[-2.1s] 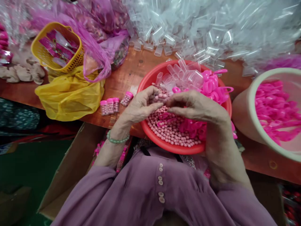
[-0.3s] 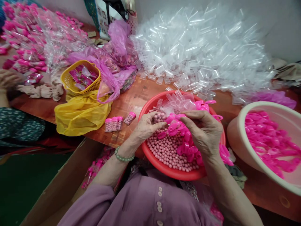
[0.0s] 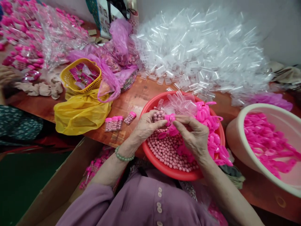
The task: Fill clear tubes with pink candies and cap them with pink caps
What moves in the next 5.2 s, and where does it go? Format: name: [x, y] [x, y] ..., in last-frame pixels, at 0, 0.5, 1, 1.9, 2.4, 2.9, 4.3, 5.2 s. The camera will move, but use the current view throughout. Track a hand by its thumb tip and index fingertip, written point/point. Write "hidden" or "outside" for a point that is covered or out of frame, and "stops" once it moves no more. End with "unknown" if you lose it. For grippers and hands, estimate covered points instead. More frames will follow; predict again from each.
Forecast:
clear candy tube: [159, 117] [164, 122] [162, 123] [163, 124] [163, 123] [161, 123] [154, 122] [157, 127]
pink tube cap: [172, 118] [177, 115] [172, 117] [168, 115] [172, 114] [164, 116] [158, 117] [159, 122]
left hand: [170, 122]/[165, 117] [172, 125]/[171, 125] [170, 126]/[168, 126] [164, 128]/[172, 126] [165, 127]/[172, 125] [171, 128]/[172, 125] [166, 125]/[166, 126] [172, 131]/[165, 130]
right hand: [173, 121]/[175, 121] [174, 118]/[178, 112] [176, 119]/[173, 116] [170, 114]/[169, 109] [175, 114]/[172, 111] [166, 115]/[167, 112] [158, 129]/[156, 111] [164, 120]/[163, 120]

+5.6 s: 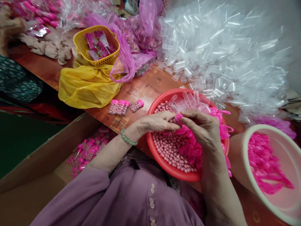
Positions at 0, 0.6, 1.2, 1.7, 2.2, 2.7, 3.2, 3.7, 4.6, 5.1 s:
clear candy tube: [173, 122] [172, 117] [173, 120] [169, 120] [169, 121] [140, 108] [117, 98] stops
pink tube cap: [179, 117] [176, 111] [173, 106] [171, 110] [169, 111] [125, 93] [124, 97] stops
clear candy tube: hidden hidden hidden hidden hidden hidden hidden hidden [155, 105] [163, 107]
left hand: [183, 131]/[175, 127] [185, 121]/[178, 123] [183, 107]/[181, 116] [174, 102]/[174, 107] unknown
right hand: [178, 118]/[179, 115] [163, 125]/[177, 103] [165, 120]/[175, 100] [162, 120]/[172, 101] [160, 121]/[168, 101] [193, 114]/[195, 111] [190, 114]/[189, 114] [183, 118]/[182, 116] [165, 120]/[167, 112] unknown

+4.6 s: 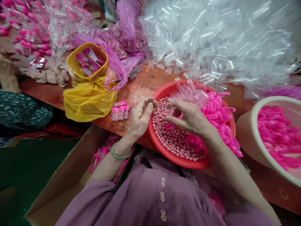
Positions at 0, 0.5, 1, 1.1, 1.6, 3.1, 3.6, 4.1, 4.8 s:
clear candy tube: [150, 104] [159, 104] [167, 104] [168, 103] [171, 114] [172, 117] [173, 121] [172, 120] [170, 123]
left hand: [156, 104]/[156, 100] [161, 115]/[167, 100] [165, 114]/[167, 100] [166, 113]/[166, 98] [177, 120]/[177, 114] [179, 126]/[176, 115] [178, 127]/[180, 119] [178, 133]/[182, 122] [176, 138]/[175, 125]

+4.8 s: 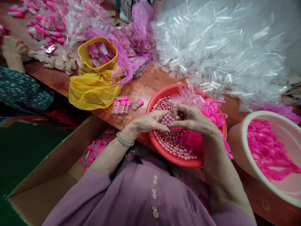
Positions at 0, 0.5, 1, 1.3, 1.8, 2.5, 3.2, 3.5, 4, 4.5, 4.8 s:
clear candy tube: [168, 119] [168, 117] [171, 111] [169, 108] [175, 111] [172, 113] [178, 119] [178, 120] [175, 119] [174, 121] [173, 122]
pink tube cap: hidden hidden hidden hidden [183, 111] [181, 112] [188, 110] [183, 113] [179, 115] [179, 117] [177, 118]
left hand: [171, 134]/[172, 122] [174, 129]/[173, 118] [179, 113]/[177, 108] [179, 113]/[175, 108] [184, 116]/[179, 114] [184, 120]/[182, 112] [184, 127]/[190, 118] [186, 126]/[188, 124] [186, 125]/[185, 124] [185, 126]/[181, 126] [186, 126]/[181, 125]
right hand: [168, 126]/[177, 120] [171, 123]/[179, 117] [184, 123]/[181, 123] [177, 127]/[173, 129] [186, 119]/[187, 115] [180, 118]/[178, 109] [187, 111]/[187, 106] [185, 114]/[183, 109] [183, 116]/[179, 112] [180, 118]/[177, 116] [178, 119]/[176, 116]

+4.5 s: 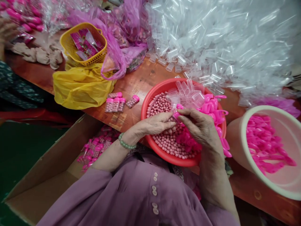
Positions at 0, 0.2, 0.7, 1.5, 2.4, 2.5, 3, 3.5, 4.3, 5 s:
clear candy tube: [171, 120] [170, 120] [171, 121] [170, 118] [166, 118] [155, 107] [137, 115] [126, 119] [126, 119] hidden
pink tube cap: [176, 116] [175, 116] [174, 112] [173, 108] [168, 109] [158, 98] [141, 110] [132, 117] stops
pink tube cap: hidden hidden hidden hidden hidden hidden hidden [167, 117] [173, 113] [181, 109]
left hand: [183, 126]/[178, 125] [184, 126]/[178, 124] [181, 121]/[178, 123] [172, 99]/[179, 105] [165, 96]/[170, 110] [154, 86]/[158, 105] [132, 97]/[129, 101] [126, 107]/[119, 98] [159, 75]/[160, 71] [170, 92]/[176, 92]
right hand: [177, 117]/[175, 115] [175, 118]/[173, 114] [166, 125]/[172, 104] [162, 121]/[171, 99] [161, 123]/[167, 97] [168, 121]/[173, 97] [166, 123]/[162, 124] [169, 118]/[167, 118] [176, 117]/[172, 112] [183, 112]/[179, 106]

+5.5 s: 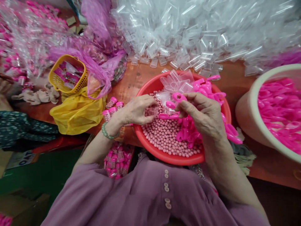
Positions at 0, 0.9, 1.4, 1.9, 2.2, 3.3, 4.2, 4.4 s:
clear candy tube: [151, 110] [157, 120] [156, 122] hidden hidden [169, 118] [163, 122] [163, 122]
pink tube cap: [179, 97] [177, 100] [176, 100] [177, 100] [177, 100] [196, 100] [176, 115] [176, 116]
left hand: [155, 115]/[157, 109] [158, 128]/[162, 122] [157, 126]/[161, 122] [153, 117]/[153, 120] [155, 115]/[154, 118] [173, 128]/[179, 118] [170, 132]/[177, 123] [169, 133]/[171, 126]
right hand: [179, 101]/[176, 98] [176, 105]/[174, 98] [175, 105]/[174, 98] [176, 104]/[175, 98] [175, 104]/[174, 98] [183, 102]/[189, 100] [164, 127]/[173, 122] [163, 128]/[177, 123]

